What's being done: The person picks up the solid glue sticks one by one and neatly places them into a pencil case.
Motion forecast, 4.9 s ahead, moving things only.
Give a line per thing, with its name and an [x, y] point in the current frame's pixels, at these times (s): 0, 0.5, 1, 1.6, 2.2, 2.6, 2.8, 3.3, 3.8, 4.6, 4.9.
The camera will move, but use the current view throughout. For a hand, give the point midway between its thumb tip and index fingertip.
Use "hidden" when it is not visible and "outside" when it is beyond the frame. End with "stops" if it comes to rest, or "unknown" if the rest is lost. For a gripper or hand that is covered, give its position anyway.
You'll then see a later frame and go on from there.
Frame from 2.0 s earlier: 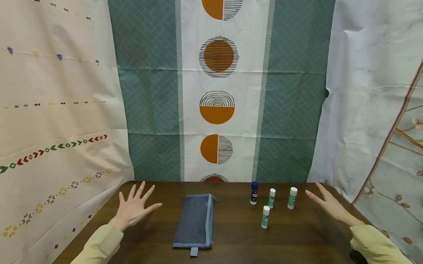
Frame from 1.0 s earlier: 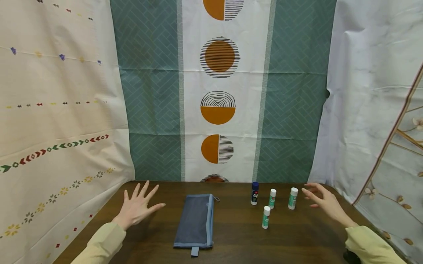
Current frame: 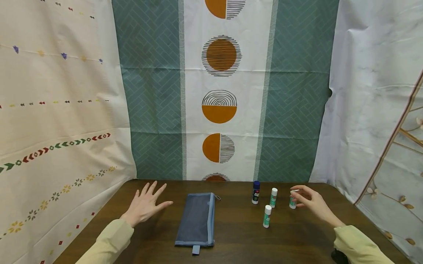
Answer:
left hand: [165, 194] [170, 194] [177, 195] [189, 199] [199, 202] [203, 204] [205, 204] [209, 207] [210, 209] stops
right hand: [292, 192] [288, 194] [282, 198] [278, 201] [275, 203] [273, 204] [272, 204] [270, 207] [268, 209] stops

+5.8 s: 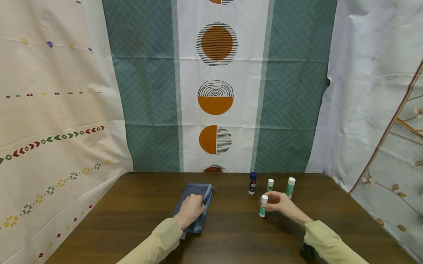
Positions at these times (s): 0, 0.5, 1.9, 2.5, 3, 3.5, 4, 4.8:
blue mesh pencil case: [192, 208] [193, 208] [196, 205] [198, 206] [199, 205] stops
green and white glue stick: [263, 206] [264, 205] [252, 197] [245, 193] [240, 192] [235, 190] [231, 190] [220, 194]
left hand: [198, 207] [199, 204] [198, 200] [199, 199] [200, 199] [201, 199] stops
right hand: [261, 203] [262, 202] [251, 193] [244, 188] [239, 187] [234, 185] [229, 185] [218, 189]

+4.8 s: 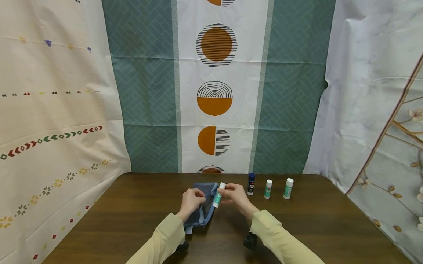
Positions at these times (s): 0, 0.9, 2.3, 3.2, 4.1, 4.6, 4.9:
green and white glue stick: [219, 195] [214, 201] [213, 203] hidden hidden hidden hidden
right hand: [217, 190] [211, 196] [211, 199] [212, 198] [218, 194] [229, 190] [232, 189]

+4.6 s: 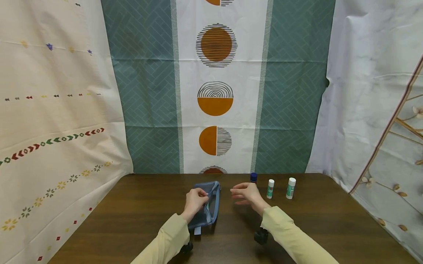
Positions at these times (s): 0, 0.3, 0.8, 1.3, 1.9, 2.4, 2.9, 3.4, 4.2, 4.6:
right hand: [230, 190] [234, 189] [243, 185] [249, 183] [253, 177] [253, 176] [251, 176] stops

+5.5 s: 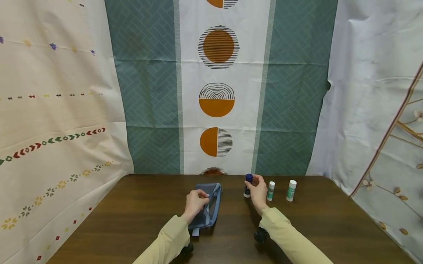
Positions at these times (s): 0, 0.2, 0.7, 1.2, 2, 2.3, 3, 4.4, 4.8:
dark blue glue stick: [248, 186] [245, 185] [245, 187] [244, 187] [243, 188] [241, 188] [235, 191] [222, 199] [221, 201]
right hand: [247, 179] [245, 179] [245, 180] [245, 179] [244, 180] [242, 180] [235, 182] [223, 190] [221, 192]

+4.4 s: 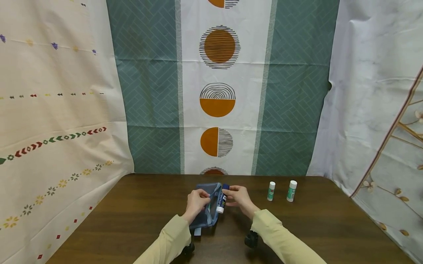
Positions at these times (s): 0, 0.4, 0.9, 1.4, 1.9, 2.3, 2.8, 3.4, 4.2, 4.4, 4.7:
dark blue glue stick: [223, 199] [221, 201] [219, 203] [218, 205] [217, 206] [212, 206] stops
right hand: [223, 190] [222, 192] [220, 194] [218, 197] [216, 199] [217, 200] [219, 197] [225, 193] [235, 185] [237, 185] [240, 183]

